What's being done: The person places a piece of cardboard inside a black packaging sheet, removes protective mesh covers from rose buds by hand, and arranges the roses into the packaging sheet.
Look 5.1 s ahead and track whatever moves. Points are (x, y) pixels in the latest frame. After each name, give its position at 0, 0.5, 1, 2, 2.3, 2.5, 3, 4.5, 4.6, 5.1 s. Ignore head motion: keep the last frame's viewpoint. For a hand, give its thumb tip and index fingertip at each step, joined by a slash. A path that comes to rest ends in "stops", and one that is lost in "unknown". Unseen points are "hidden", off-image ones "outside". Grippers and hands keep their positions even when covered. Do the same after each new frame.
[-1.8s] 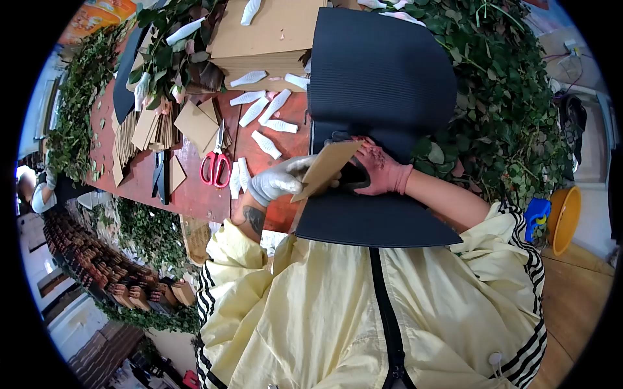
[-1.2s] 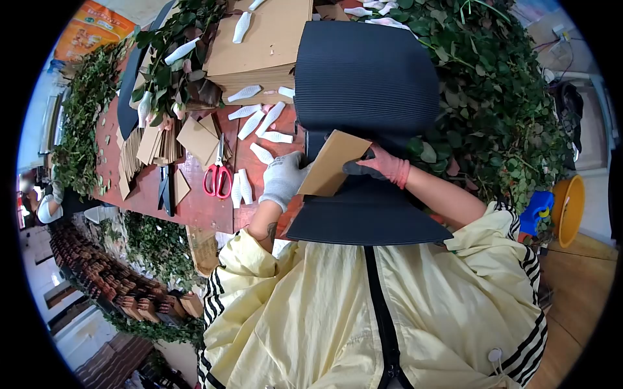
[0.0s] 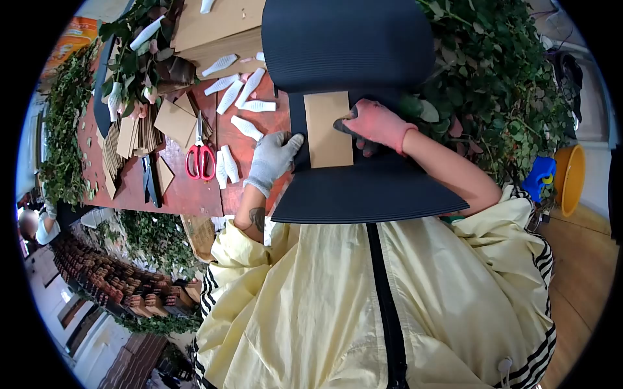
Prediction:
black corrugated packaging sheet: (350, 102) (354, 102) (373, 74) stops
left hand: (301, 136)/(294, 151) (303, 142)/(293, 152) (320, 154)/(328, 122) (333, 159)/(327, 119) stops
right hand: (343, 122)/(353, 122) (343, 123)/(349, 125) (346, 122)/(358, 120) (425, 6)/outside outside (416, 3)/outside outside unknown

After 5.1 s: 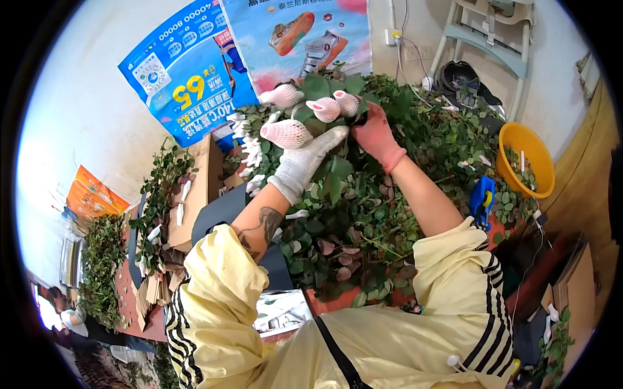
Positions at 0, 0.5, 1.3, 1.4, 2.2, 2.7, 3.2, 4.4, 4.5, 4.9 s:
bunch of pink roses: (326, 122) (362, 159) (393, 192) (394, 192) (396, 172) (350, 202) (389, 199) (371, 196) (372, 192) (483, 92)
left hand: (342, 130)/(344, 125) (351, 162)/(332, 133) (392, 197)/(392, 143) (394, 202)/(394, 146) (291, 165)/(299, 138) (292, 181)/(298, 168) (345, 151)/(375, 159) (350, 168)/(364, 166) (351, 176)/(363, 164) (145, 227)/(158, 204)
right hand: (351, 124)/(347, 102) (391, 171)/(407, 134) (383, 164)/(382, 142) (388, 168)/(387, 142) (385, 164)/(384, 143) (358, 193)/(354, 154) (389, 194)/(381, 155) (364, 170)/(355, 152) (367, 163)/(358, 148) (494, 83)/(490, 71)

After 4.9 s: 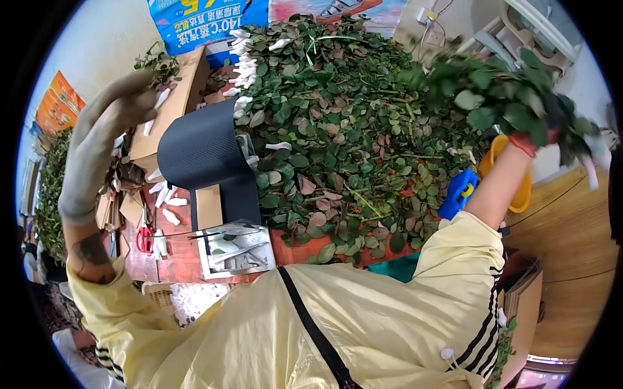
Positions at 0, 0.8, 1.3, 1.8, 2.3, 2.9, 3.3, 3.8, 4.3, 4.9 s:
bunch of pink roses: (511, 97) outside outside (213, 197) (218, 210) (213, 204) (210, 207) (215, 208) (214, 206) (208, 200)
white mesh bud cover: hidden hidden hidden (190, 216) (199, 222) (196, 222) (194, 221) (194, 229) hidden hidden
left hand: (121, 97)/(146, 75) (131, 206)/(143, 198) (133, 205)/(148, 199) (166, 239)/(180, 238) (168, 221)/(173, 204) (194, 217)/(194, 195) (189, 214)/(183, 197) (188, 235)/(191, 229) (195, 221)/(197, 208) (202, 225)/(203, 205)

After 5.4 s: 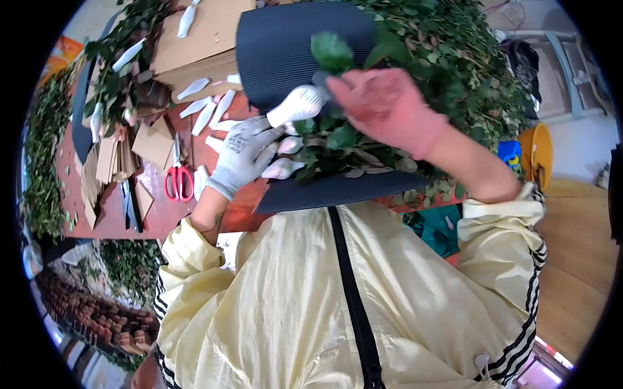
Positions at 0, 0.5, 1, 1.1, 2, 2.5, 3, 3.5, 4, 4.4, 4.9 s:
bunch of pink roses: (331, 146) (314, 134) (314, 129) (315, 128) (313, 129) (329, 128) (320, 137) (316, 137) (318, 143) (322, 144) (326, 147)
white mesh bud cover: (282, 169) (282, 169) (282, 169) (282, 169) (299, 164) (308, 136) (286, 121) (295, 131) stops
left hand: (275, 148)/(280, 131) (279, 155)/(281, 139) (279, 152)/(283, 135) (276, 150)/(284, 133) (266, 155)/(285, 138) (296, 145)/(291, 112) (294, 166)/(282, 140) (292, 163)/(289, 139) (295, 160)/(293, 129) (302, 164)/(297, 138) (298, 164)/(302, 140)
right hand: (349, 102)/(333, 81) (327, 170)/(314, 154) (310, 175)/(288, 155) (308, 173)/(288, 151) (338, 161)/(306, 138) (358, 136)/(335, 105) (322, 121)/(310, 112) (323, 131)/(314, 123) (318, 119)/(307, 106) (318, 120)/(308, 111) (323, 119)/(316, 109)

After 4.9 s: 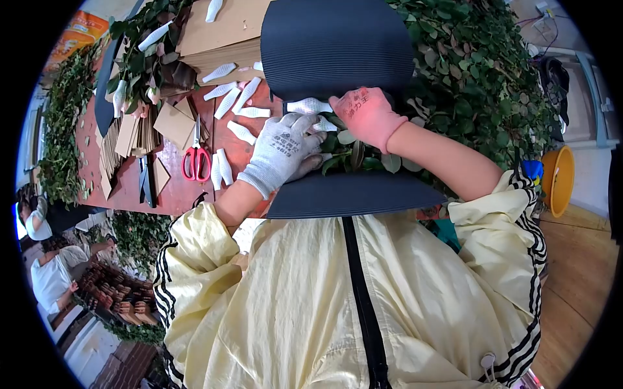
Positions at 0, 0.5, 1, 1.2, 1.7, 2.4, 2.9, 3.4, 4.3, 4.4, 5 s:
bunch of pink roses: (346, 144) (348, 145) (347, 142) (334, 138) (338, 124) (340, 129) (339, 129) (342, 125) (341, 132) (342, 133) (336, 133)
white mesh bud cover: hidden hidden hidden (308, 162) (306, 160) (304, 161) (269, 149) (232, 138) stops
white mesh bud cover: (309, 143) (309, 143) (309, 143) (309, 143) (309, 143) (309, 143) (309, 143) (309, 143) (305, 146) (274, 136) (215, 149)
left hand: (316, 158)/(322, 134) (319, 154)/(325, 122) (317, 154)/(324, 124) (303, 145)/(310, 118) (307, 162)/(312, 142) (287, 165)/(285, 157) (244, 152)/(248, 139) (309, 168)/(317, 161) (281, 153)/(275, 146) (254, 145)/(252, 138) (309, 148)/(307, 141)
right hand: (346, 115)/(339, 104) (346, 112)/(347, 110) (354, 115)/(351, 113) (337, 143)/(336, 132) (336, 166)/(337, 151) (339, 158)/(333, 148) (341, 166)/(330, 149) (346, 147)/(341, 136) (343, 150)/(337, 138) (342, 149)/(336, 137) (340, 161)/(332, 146)

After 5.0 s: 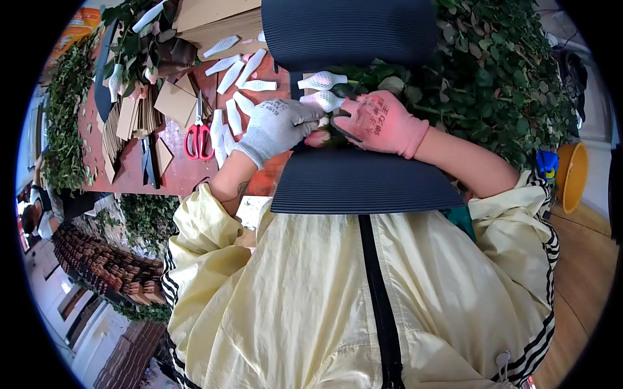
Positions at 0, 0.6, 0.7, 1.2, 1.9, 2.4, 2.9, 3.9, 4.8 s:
white mesh bud cover: (323, 100) (323, 100) (323, 100) (323, 100) (319, 102) (315, 101) (317, 101) (279, 96) (279, 96)
left hand: (318, 124)/(316, 116) (320, 144)/(320, 118) (321, 141)/(322, 116) (317, 141)/(318, 119) (301, 106)/(297, 101) (290, 111)/(283, 101) (290, 108)/(290, 98) (296, 127)/(310, 117) (321, 126)/(329, 109)
right hand: (352, 138)/(343, 121) (347, 117)/(346, 96) (357, 119)/(350, 98) (356, 112)/(342, 96) (353, 110)/(340, 91) (353, 109)/(343, 88) (353, 98)/(344, 90) (354, 101)/(340, 89) (357, 101)/(352, 78)

